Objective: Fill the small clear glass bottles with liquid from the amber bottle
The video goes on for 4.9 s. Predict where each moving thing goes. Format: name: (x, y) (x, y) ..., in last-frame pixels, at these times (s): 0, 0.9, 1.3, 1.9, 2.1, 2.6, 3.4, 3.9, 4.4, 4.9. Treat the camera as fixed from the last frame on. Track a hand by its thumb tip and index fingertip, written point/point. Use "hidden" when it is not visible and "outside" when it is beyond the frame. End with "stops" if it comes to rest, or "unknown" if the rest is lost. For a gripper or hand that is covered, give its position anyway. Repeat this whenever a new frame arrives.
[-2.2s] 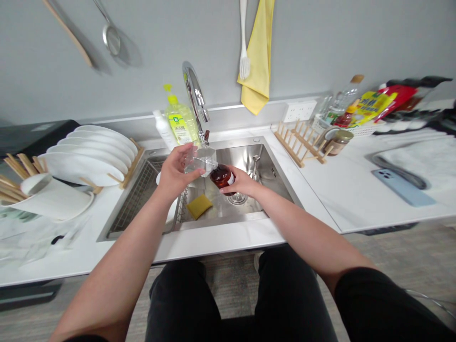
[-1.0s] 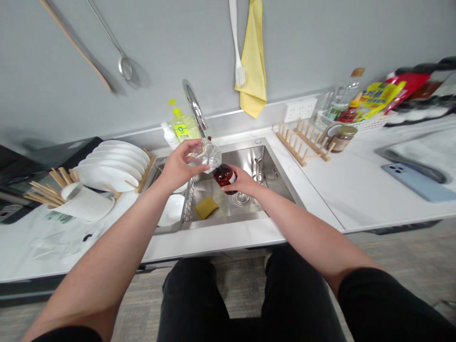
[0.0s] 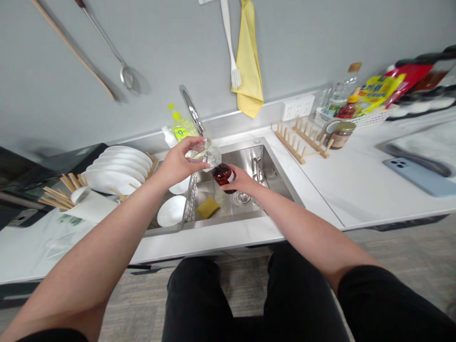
amber bottle with white label: (224, 176) (224, 176) (223, 176) (223, 176) (223, 176) (223, 179) (256, 186) (342, 187) (345, 185) (349, 183)
small clear bottle: (206, 154) (207, 153) (208, 152) (208, 153) (207, 154) (195, 169) (172, 215) (176, 215) (181, 219) (206, 244)
left hand: (210, 166)/(204, 141) (212, 166)/(208, 140) (212, 165)/(209, 139) (212, 164)/(209, 139) (210, 165)/(206, 141) (203, 177)/(189, 155) (179, 225)/(169, 208) (183, 227)/(173, 210) (186, 231)/(176, 212) (214, 267)/(199, 225)
right hand: (219, 189)/(219, 167) (219, 189)/(219, 168) (219, 189)/(218, 168) (219, 190)/(218, 168) (219, 190)/(219, 168) (219, 193)/(217, 171) (243, 199)/(251, 178) (325, 194)/(340, 179) unknown

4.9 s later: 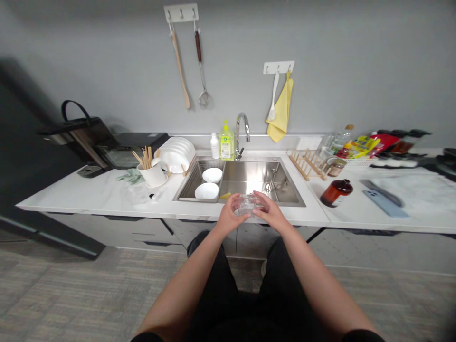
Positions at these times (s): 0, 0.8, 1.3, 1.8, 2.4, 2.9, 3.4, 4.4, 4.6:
small clear bottle: (247, 204) (249, 202) (249, 205) (256, 221) (258, 232) (258, 235) (259, 234) (258, 234) (258, 238)
white pump cap with tube: (157, 196) (156, 197) (193, 199) (230, 210) (243, 221) (247, 229) (248, 227) (247, 226) (248, 233)
left hand: (251, 217)/(240, 195) (162, 197)/(156, 195) (195, 200)/(192, 196) (234, 214)/(238, 210) (246, 227)/(249, 221) (248, 235)/(263, 227) (249, 235)/(261, 221) (249, 232)/(252, 225) (245, 235)/(259, 228)
right hand: (252, 212)/(253, 192) (247, 212)/(249, 198) (245, 216)/(248, 200) (250, 231)/(255, 210) (246, 241)/(251, 216) (248, 244)/(252, 217) stops

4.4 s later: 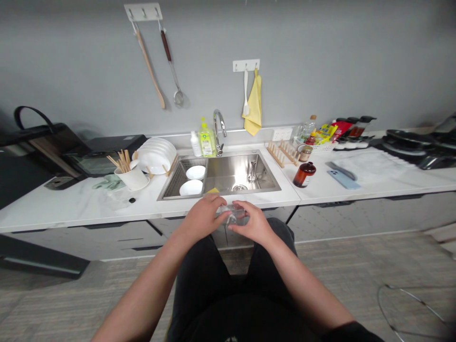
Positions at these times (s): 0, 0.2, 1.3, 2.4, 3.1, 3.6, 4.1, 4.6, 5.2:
amber bottle with white label: (304, 174) (304, 174) (304, 174) (304, 174) (304, 174) (304, 174) (304, 174) (283, 187) (241, 216)
small clear bottle: (234, 215) (234, 218) (225, 209) (148, 187) (155, 186) stops
white pump cap with tube: (224, 210) (225, 215) (222, 205) (145, 186) (152, 182) stops
small black bottle cap: (132, 199) (132, 199) (132, 199) (132, 199) (143, 203) (153, 206) (187, 209) (214, 201) (234, 205)
left hand: (227, 215)/(230, 208) (223, 218)/(235, 210) (223, 215)/(221, 204) (156, 187)/(140, 188) (140, 203)/(139, 199) (159, 206)/(154, 204) (191, 210)/(186, 208) (215, 203)/(211, 201) (238, 206)/(237, 205)
right hand: (228, 226)/(230, 203) (228, 228)/(229, 204) (223, 222)/(226, 201) (237, 192)/(239, 191) (238, 194)/(239, 193) (284, 191)/(290, 189) (294, 177)/(310, 172) (274, 193)/(284, 182) (231, 229)/(239, 205)

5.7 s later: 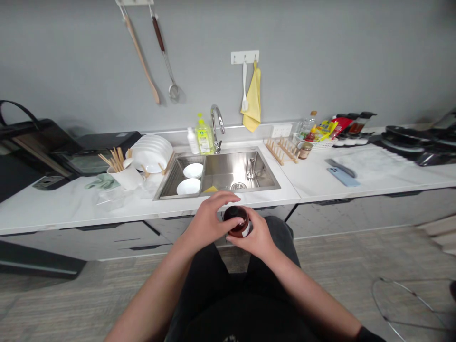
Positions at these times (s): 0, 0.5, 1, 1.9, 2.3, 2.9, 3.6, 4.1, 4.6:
amber bottle with white label: (237, 221) (235, 223) (239, 227) (298, 171) stops
small clear bottle: (150, 185) (150, 185) (150, 185) (150, 185) (150, 185) (150, 185) (150, 185) (142, 192) (139, 187)
white pump cap with tube: (147, 181) (147, 181) (147, 181) (147, 181) (147, 181) (147, 181) (147, 181) (139, 190) (134, 183)
small black bottle cap: (233, 214) (231, 216) (231, 216) (303, 161) stops
left hand: (235, 217)/(238, 202) (233, 216)/(238, 200) (232, 213)/(232, 202) (189, 192)/(185, 190) (188, 192)/(185, 190) (188, 192)/(184, 190) (165, 189)/(161, 186) (148, 194)/(134, 195) (151, 188)/(133, 186)
right hand: (228, 235)/(236, 209) (227, 238)/(234, 211) (233, 244)/(233, 214) (289, 175)/(301, 170) (292, 175)/(307, 171) (264, 194)/(270, 199) (287, 183)/(292, 189) (290, 175)/(316, 167) (301, 181)/(304, 183)

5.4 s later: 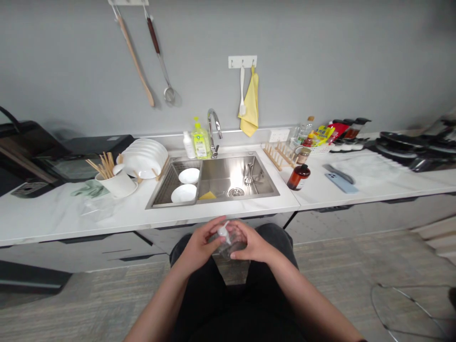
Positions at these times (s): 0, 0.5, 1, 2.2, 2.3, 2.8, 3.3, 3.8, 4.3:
small clear bottle: (229, 241) (225, 236) (229, 236) (233, 226) (231, 226) (229, 229) (247, 212) (267, 198) (269, 197)
white pump cap with tube: (224, 232) (220, 227) (223, 229) (189, 210) (191, 211) (202, 215) (156, 210) (131, 197) (120, 206)
left hand: (226, 237)/(226, 219) (227, 236)/(218, 208) (229, 240)/(225, 209) (193, 208)/(187, 202) (195, 210)/(190, 204) (208, 215)/(203, 208) (161, 213)/(153, 211) (135, 202)/(130, 206) (139, 200)/(132, 205)
right hand: (228, 261)/(225, 227) (223, 254)/(223, 227) (224, 253)/(225, 224) (229, 237)/(233, 214) (227, 238)/(230, 215) (225, 240)/(229, 217) (244, 220)/(250, 205) (262, 201)/(277, 198) (260, 198)/(280, 197)

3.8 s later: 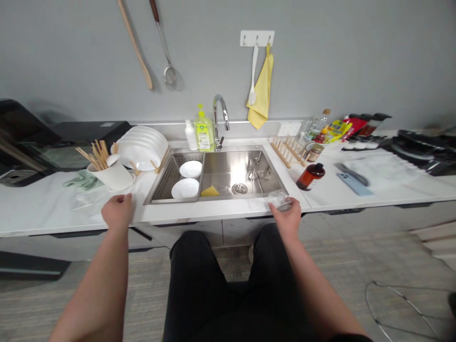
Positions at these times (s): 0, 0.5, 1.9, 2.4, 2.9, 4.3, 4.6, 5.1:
amber bottle with white label: (310, 176) (310, 176) (332, 200) (272, 264) (256, 265) (258, 252) (257, 247) (248, 246)
white pump cap with tube: (128, 193) (112, 204) stops
small black bottle cap: (319, 166) (319, 166) (352, 190) hidden hidden (138, 213) (136, 213) (132, 213)
left hand: (132, 197)/(128, 201) (137, 195)/(130, 200) (195, 243)/(196, 237) (284, 270)/(302, 255) (273, 272)/(272, 241) (141, 205)/(137, 216) (139, 201)/(134, 212) (222, 258)/(220, 232)
right hand: (272, 203)/(287, 200) (269, 199)/(290, 198) (317, 202)/(329, 193) (259, 286)/(258, 240) (243, 288)/(243, 250) (248, 270)/(252, 239) (245, 264)/(250, 234) (235, 266)/(242, 228)

